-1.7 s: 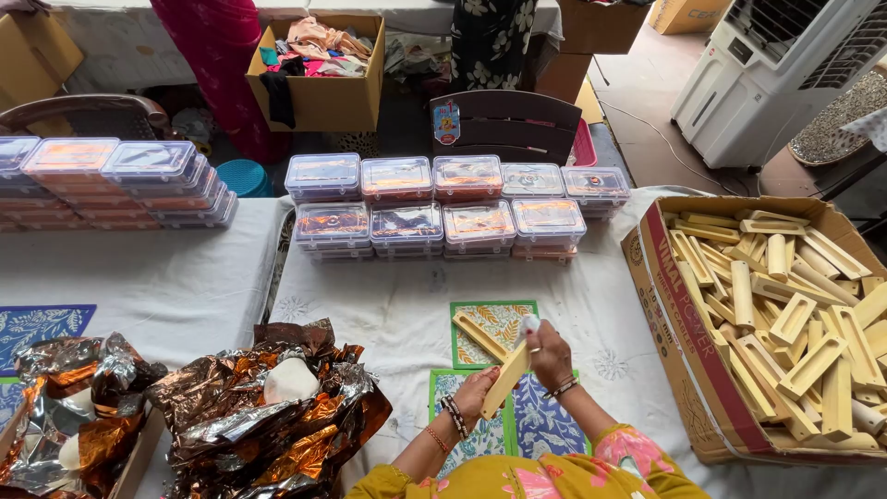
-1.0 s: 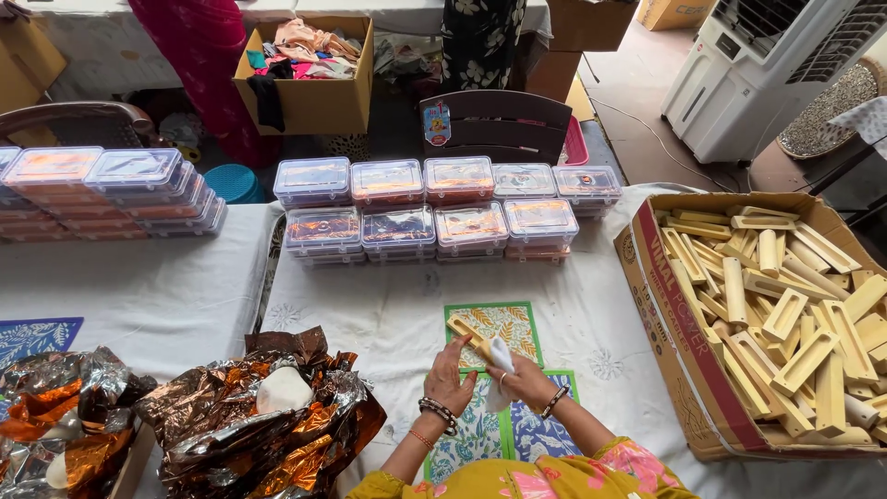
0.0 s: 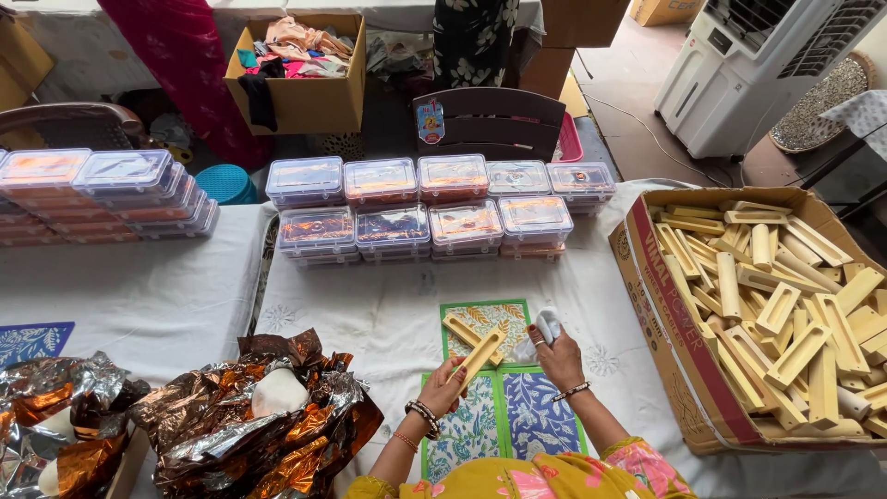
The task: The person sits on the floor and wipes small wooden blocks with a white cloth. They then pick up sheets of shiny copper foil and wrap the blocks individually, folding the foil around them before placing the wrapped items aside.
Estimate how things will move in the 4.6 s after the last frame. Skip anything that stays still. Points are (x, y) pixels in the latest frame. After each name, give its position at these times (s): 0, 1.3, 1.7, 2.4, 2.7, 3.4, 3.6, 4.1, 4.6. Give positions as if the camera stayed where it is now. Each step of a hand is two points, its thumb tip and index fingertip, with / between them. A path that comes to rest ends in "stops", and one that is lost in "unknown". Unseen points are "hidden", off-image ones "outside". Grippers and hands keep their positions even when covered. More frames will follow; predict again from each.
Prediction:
grooved wooden block: (478, 356) (496, 372) (492, 376) (493, 365) (485, 347) (486, 376) (487, 384) (524, 363) (487, 354)
white wiping cloth: (545, 327) (491, 373) (528, 335) (508, 337) (504, 348) (483, 394) (503, 373) (484, 377) (553, 347)
left hand: (469, 372)/(474, 365) (496, 403)/(490, 401) (480, 372)/(490, 392) (492, 402)/(479, 377) (491, 380)/(468, 356) (481, 412)/(475, 380) (465, 404)/(456, 362) (490, 399)/(485, 389) (472, 388)/(463, 381)
right hand: (527, 332)/(532, 336) (481, 378)/(485, 370) (514, 332)/(520, 344) (497, 335)/(502, 336) (519, 322)/(499, 336) (499, 412)/(496, 400) (519, 392)/(519, 383) (473, 388)/(481, 372) (542, 348)/(553, 371)

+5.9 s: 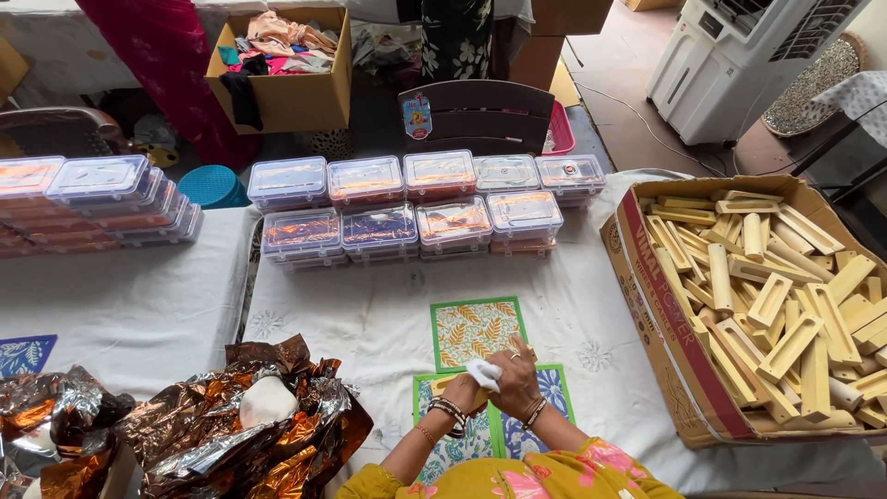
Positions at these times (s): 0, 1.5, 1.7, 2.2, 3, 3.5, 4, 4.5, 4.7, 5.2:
grooved wooden block: (502, 374) (461, 362) (473, 374) (488, 367) (475, 397) (472, 377) (483, 343) (500, 348) (485, 334) (447, 329)
white wiping cloth: (484, 373) (525, 340) (495, 358) (532, 330) (486, 386) (487, 365) (527, 310) (539, 293) (562, 292) (553, 337)
left hand: (490, 386)/(490, 392) (454, 380)/(448, 383) (478, 378)/(475, 387) (476, 383)/(479, 374) (467, 405)/(473, 369) (474, 395)/(470, 378) (476, 382)/(465, 365) (494, 376)/(482, 358) (476, 365)/(467, 345) (459, 389)/(453, 368)
right hand: (475, 373)/(481, 366) (517, 355)/(529, 353) (482, 368)/(492, 352) (530, 327)/(522, 339) (486, 415)/(494, 409) (477, 371)/(479, 356) (534, 308)/(517, 319) (524, 290)/(520, 298) (552, 283)/(545, 288) (543, 328)/(535, 335)

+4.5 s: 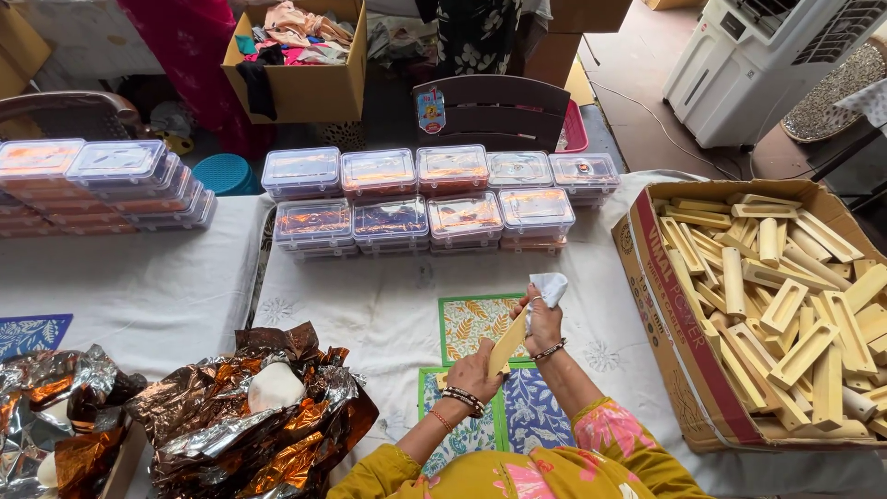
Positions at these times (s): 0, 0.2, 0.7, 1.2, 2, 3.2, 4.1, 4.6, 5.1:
grooved wooden block: (507, 342) (492, 328) (454, 322) (444, 317) stops
white wiping cloth: (547, 290) (570, 289) (560, 335) (494, 359) (474, 275) (474, 275) (460, 271) (496, 286) (595, 356)
left hand: (500, 370)/(489, 352) (482, 358)/(474, 339) (464, 382)/(460, 361) (486, 371)/(477, 360) (451, 360)/(436, 326) stops
right hand: (532, 285)/(529, 293) (561, 279)/(553, 284) (550, 324)/(542, 331) (491, 371)/(498, 359) (494, 248)/(497, 227) (466, 189)/(472, 171) (473, 291)/(472, 281) (524, 299)/(528, 307) (631, 400)/(646, 382)

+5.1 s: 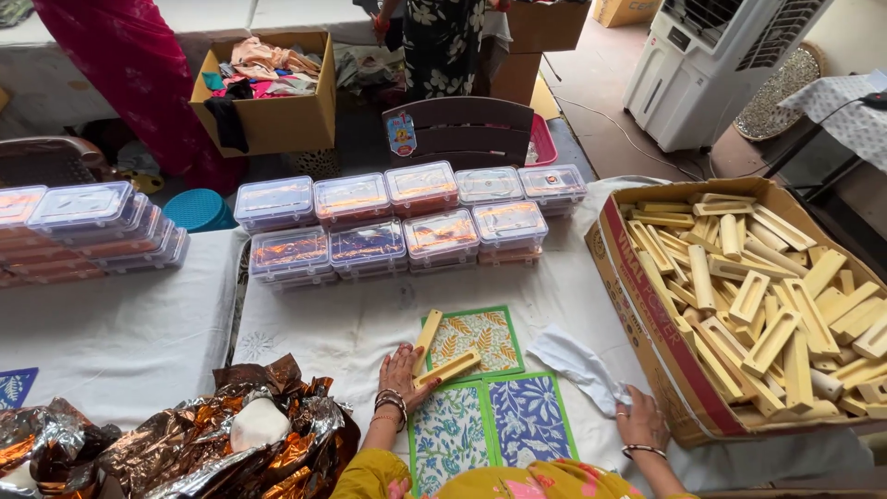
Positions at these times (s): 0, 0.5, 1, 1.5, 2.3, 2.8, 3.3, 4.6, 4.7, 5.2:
grooved wooden block: (448, 367) (448, 367) (450, 350) (514, 390) (463, 346) (526, 333) (522, 323) hidden hidden (546, 377)
grooved wooden block: (425, 340) (425, 340) (434, 337) (522, 399) (556, 329) (545, 334) (580, 310) (549, 382) (548, 385) (580, 395)
left hand: (439, 376)/(421, 345) (433, 386)/(426, 363) (441, 368)/(428, 357) (499, 396)/(488, 389) (441, 354)/(429, 353) (500, 354)/(494, 337) (488, 349)/(469, 326) (455, 360)/(437, 351) (463, 370)/(448, 361) (492, 408)/(481, 365)
right hand: (617, 406)/(630, 387) (597, 410)/(606, 388) (593, 400)/(603, 383) (524, 404)/(529, 351) (547, 357)/(544, 350) (506, 360)/(500, 355) (530, 332)/(525, 320) (522, 380)/(506, 360) (520, 384)/(504, 361) (519, 406)/(509, 375)

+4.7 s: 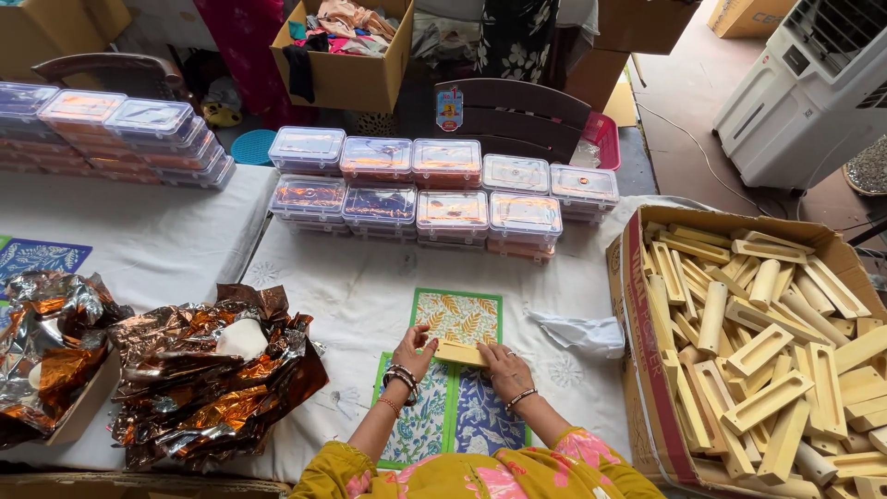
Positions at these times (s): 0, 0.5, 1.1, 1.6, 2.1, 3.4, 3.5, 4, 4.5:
grooved wooden block: (462, 353) (469, 370) stops
white wiping cloth: (579, 334) (579, 334) (582, 336) (512, 359) (508, 374) (691, 386) (692, 386) (680, 377) (690, 388)
left hand: (437, 339)/(427, 328) (455, 382)/(457, 340) (455, 377)/(449, 343) (492, 357)/(493, 353) (491, 379)/(496, 369) (432, 371)/(434, 367) (432, 374)/(435, 369) (435, 378)/(437, 375) (426, 378)/(428, 372)
right hand: (490, 369)/(480, 343) (481, 389)/(480, 357) (580, 346)/(577, 335) (505, 380)/(514, 355) (504, 386)/(523, 359) (691, 406)/(690, 389) (684, 396)/(691, 383) (642, 384)/(679, 359) (656, 394)/(692, 376)

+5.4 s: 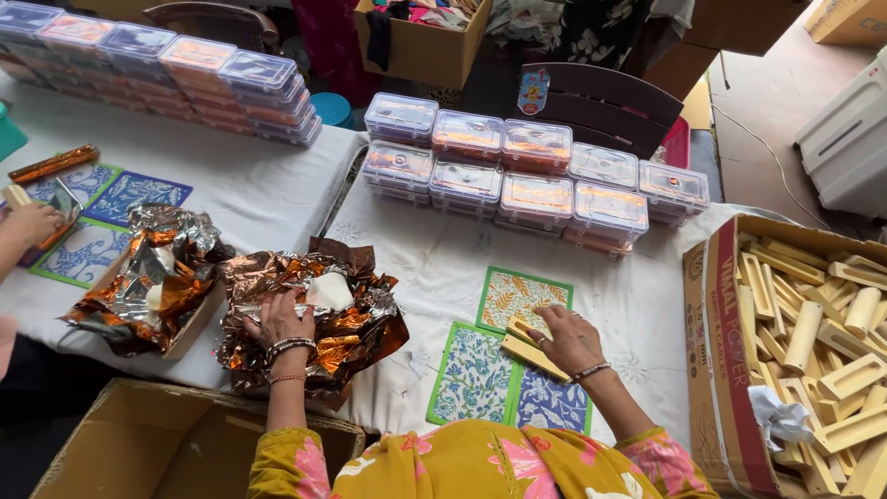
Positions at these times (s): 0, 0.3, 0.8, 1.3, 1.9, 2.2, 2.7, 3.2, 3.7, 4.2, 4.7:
copper foil sheet: hidden (291, 311) (332, 316) (324, 310) (489, 269) (513, 286) (539, 326) (547, 326) (553, 322) (547, 304) (544, 306)
left hand: (312, 310)/(297, 293) (319, 324)/(300, 310) (313, 310)/(310, 302) (333, 318)/(296, 286) (340, 299)/(312, 276) (451, 305)/(441, 273) (501, 301)/(512, 312) (509, 311)/(517, 300) (518, 330)/(516, 308) (485, 293)/(483, 288) (490, 311)/(481, 285)
right hand: (531, 332)/(539, 312) (468, 325)/(473, 304) (374, 307)/(372, 302) (358, 311)/(342, 305) (524, 293)/(518, 294) (542, 305)/(533, 300) (586, 327)/(569, 318) (592, 319)/(580, 317) (606, 304)/(598, 303) stops

